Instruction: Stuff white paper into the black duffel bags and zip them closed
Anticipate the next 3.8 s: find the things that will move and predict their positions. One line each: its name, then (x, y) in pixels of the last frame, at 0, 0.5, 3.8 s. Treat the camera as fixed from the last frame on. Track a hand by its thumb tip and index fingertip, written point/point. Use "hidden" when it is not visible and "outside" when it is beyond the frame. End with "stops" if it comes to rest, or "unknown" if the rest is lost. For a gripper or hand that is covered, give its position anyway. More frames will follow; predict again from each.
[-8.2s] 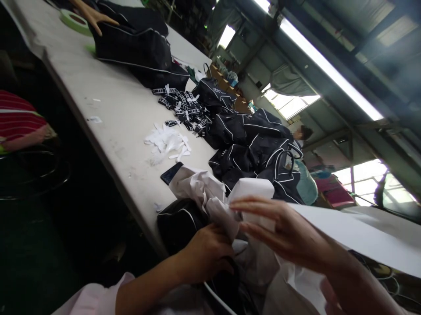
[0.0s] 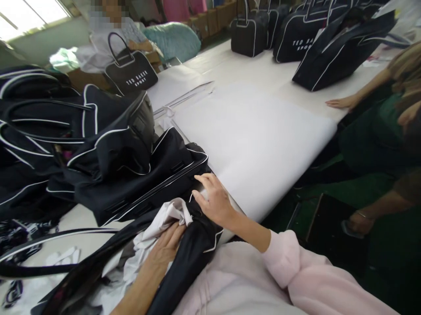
crumpled white paper: (148, 245) (123, 269) hidden
black duffel bag with white piping: (132, 261) (123, 271) (140, 251)
left hand: (172, 245)/(183, 228) (174, 249)/(167, 224) unknown
right hand: (192, 195)/(191, 184) (188, 223)/(182, 220) (210, 212)/(206, 208)

